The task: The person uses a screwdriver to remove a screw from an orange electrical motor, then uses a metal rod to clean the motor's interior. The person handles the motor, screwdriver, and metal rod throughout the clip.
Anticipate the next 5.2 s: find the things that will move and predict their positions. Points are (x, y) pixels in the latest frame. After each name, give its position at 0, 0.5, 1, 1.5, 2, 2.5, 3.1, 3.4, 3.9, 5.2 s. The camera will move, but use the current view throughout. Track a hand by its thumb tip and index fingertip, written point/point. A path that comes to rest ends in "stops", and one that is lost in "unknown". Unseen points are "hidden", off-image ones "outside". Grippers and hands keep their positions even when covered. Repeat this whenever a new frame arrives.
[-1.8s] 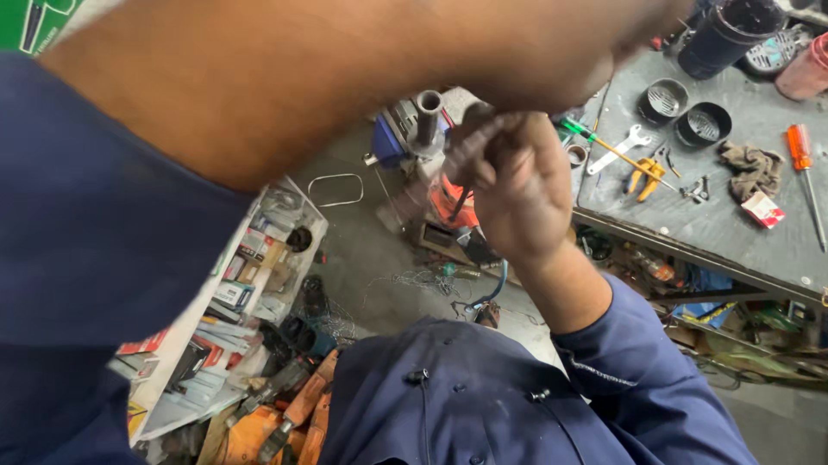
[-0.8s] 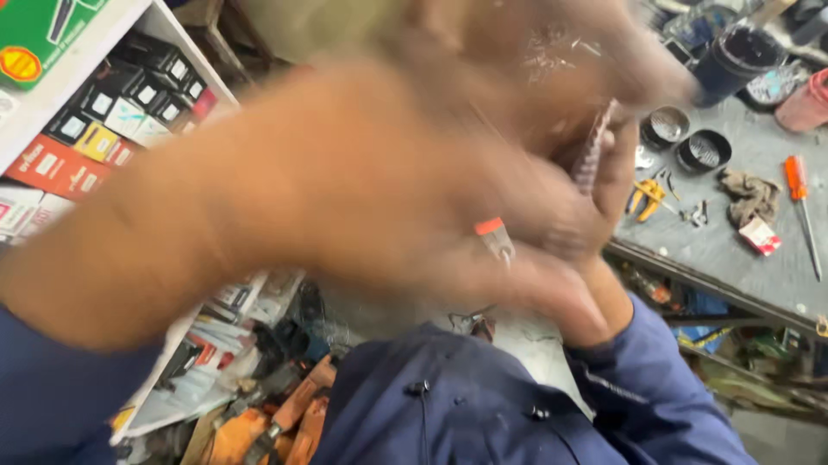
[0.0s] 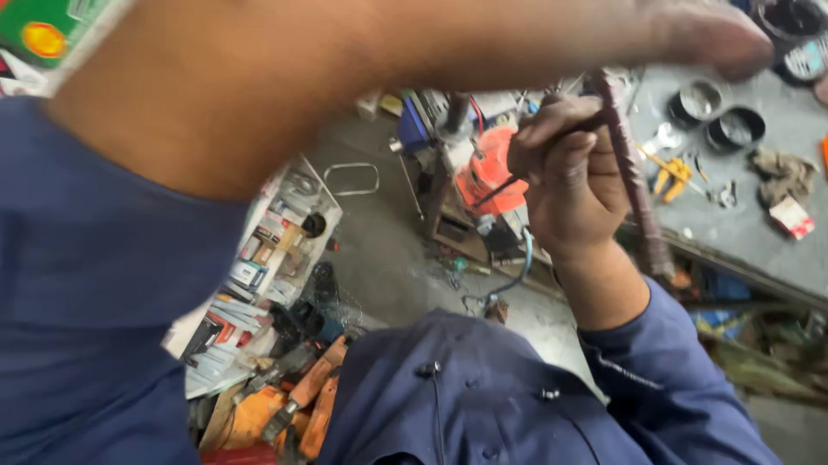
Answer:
T-handle screwdriver with ribbed metal rod crossbar: (582, 125) (535, 169) (500, 173) (438, 134) (394, 118) (408, 103) (416, 132) (443, 128) (438, 135) (448, 136)
left hand: (592, 89)/(536, 101) (598, 150)/(536, 147) (425, 200)/(458, 168) (405, 190)/(432, 183) (392, 181)/(393, 176) (401, 161)/(394, 154) (410, 179)/(405, 173) (428, 181)/(422, 170) stops
right hand: (588, 144)/(552, 139) (553, 169)/(518, 181) (482, 180)/(509, 173) (413, 140)/(413, 127) (397, 95)/(368, 112) (397, 29)/(386, 101) (413, 98)/(403, 134) (426, 70)/(422, 133) (449, 90)/(427, 131) (408, 160)/(411, 145)

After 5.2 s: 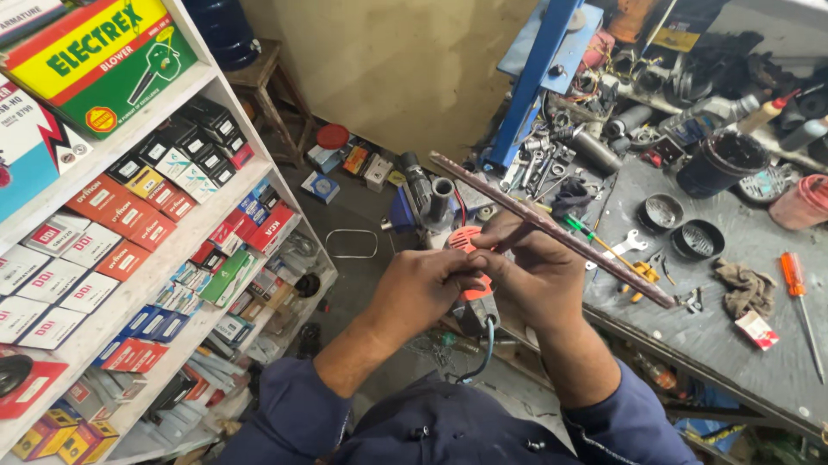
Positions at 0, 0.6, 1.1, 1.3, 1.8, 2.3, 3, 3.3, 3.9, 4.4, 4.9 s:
T-handle screwdriver with ribbed metal rod crossbar: (520, 232) (520, 255) (524, 231) (523, 240) (530, 231) (496, 240) (497, 249) (497, 248) (496, 250) (495, 262) (489, 255)
left hand: (478, 280)/(477, 262) (484, 294)/(482, 281) (484, 280)/(484, 263) (488, 285)/(478, 272) (472, 282)/(483, 260) (479, 284)/(469, 256) (476, 286)/(470, 257) (461, 296)/(483, 241) (481, 293)/(486, 255) (468, 294)/(465, 264) (460, 296)/(478, 263)
right hand: (474, 259)/(480, 241) (571, 222)/(500, 277) (569, 210)/(511, 229) (585, 205)/(522, 244) (547, 178)/(521, 252) (468, 273)/(475, 256) (458, 288)/(465, 260) (479, 270)/(478, 253) (471, 275)/(472, 264) (455, 306)/(460, 267) (465, 294)/(473, 253)

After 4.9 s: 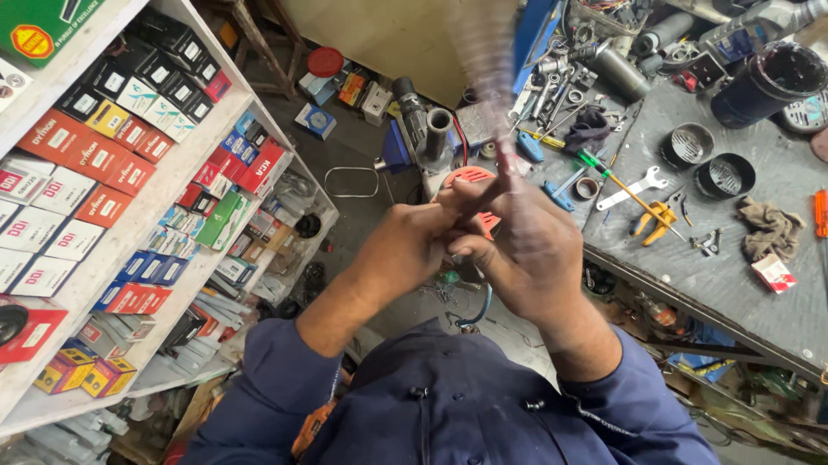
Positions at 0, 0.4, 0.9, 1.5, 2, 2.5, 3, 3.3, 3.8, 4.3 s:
T-handle screwdriver with ribbed metal rod crossbar: (492, 191) (504, 190) (526, 210) (551, 204) (525, 209) (504, 194) (419, 165) (516, 133) (674, 249) outside
left hand: (460, 235)/(480, 200) (474, 233)/(491, 187) (471, 241)/(469, 205) (486, 240)/(494, 201) (477, 235)/(463, 220) (441, 238)/(427, 241) (434, 242)/(425, 235) (441, 235)/(428, 227) (551, 309)/(535, 311) (652, 368)/(632, 354)
right hand: (464, 234)/(474, 190) (482, 210)/(484, 190) (471, 221)/(479, 201) (476, 224)/(488, 190) (465, 227)/(484, 206) (468, 212)/(473, 201) (428, 196)/(426, 175) (509, 177)/(506, 167) (753, 214)/(723, 213) outside

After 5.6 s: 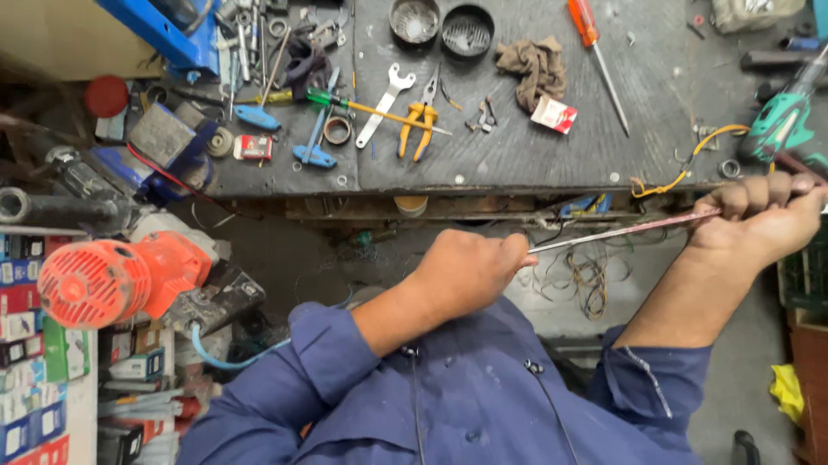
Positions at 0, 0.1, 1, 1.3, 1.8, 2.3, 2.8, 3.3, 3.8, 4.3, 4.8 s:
T-handle screwdriver with ribbed metal rod crossbar: (712, 214) (707, 214) (748, 186) (704, 193) (621, 206) (459, 64) (120, 115) (90, 137) (89, 72) (112, 67) (188, 41)
left hand: (529, 263)/(503, 260) (522, 262)/(495, 261) (448, 235)/(436, 238) (433, 203)/(436, 189) (470, 194)/(481, 185) (396, 223)/(380, 211) (203, 159)/(188, 158) (182, 169)/(177, 167) (196, 182)/(194, 185) (231, 158)/(236, 152) (254, 146)/(262, 151)
right hand: outside/(803, 185) (825, 172)/(801, 190) outside/(827, 158) unknown

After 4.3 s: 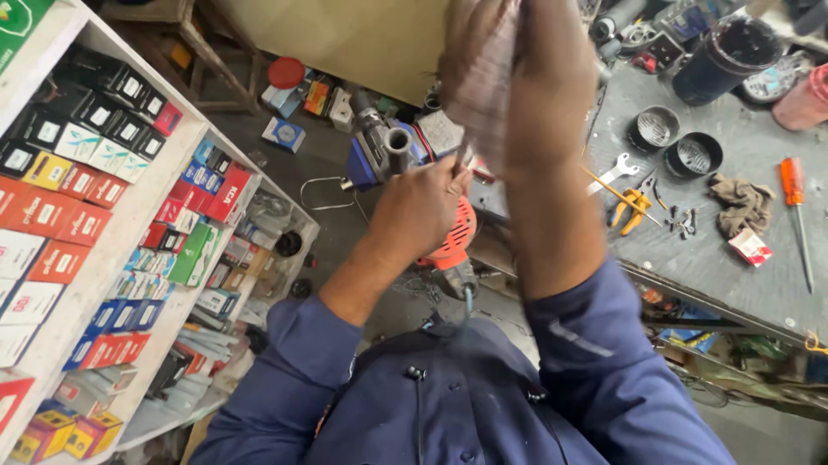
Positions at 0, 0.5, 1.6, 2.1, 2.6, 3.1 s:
T-handle screwdriver with ribbed metal rod crossbar: (489, 84) (540, 87) (519, 79) (511, 79) (509, 86) (526, 73)
left hand: (466, 176)/(462, 172) (486, 174)/(477, 180) (477, 172)/(469, 181) (477, 171)/(469, 181) (473, 172)/(468, 177) (490, 180)/(492, 138)
right hand: outside/(486, 60) outside/(540, 44) (564, 42)/(515, 48) (573, 1)/(510, 58) (515, 54)/(517, 43) (525, 1)/(516, 84)

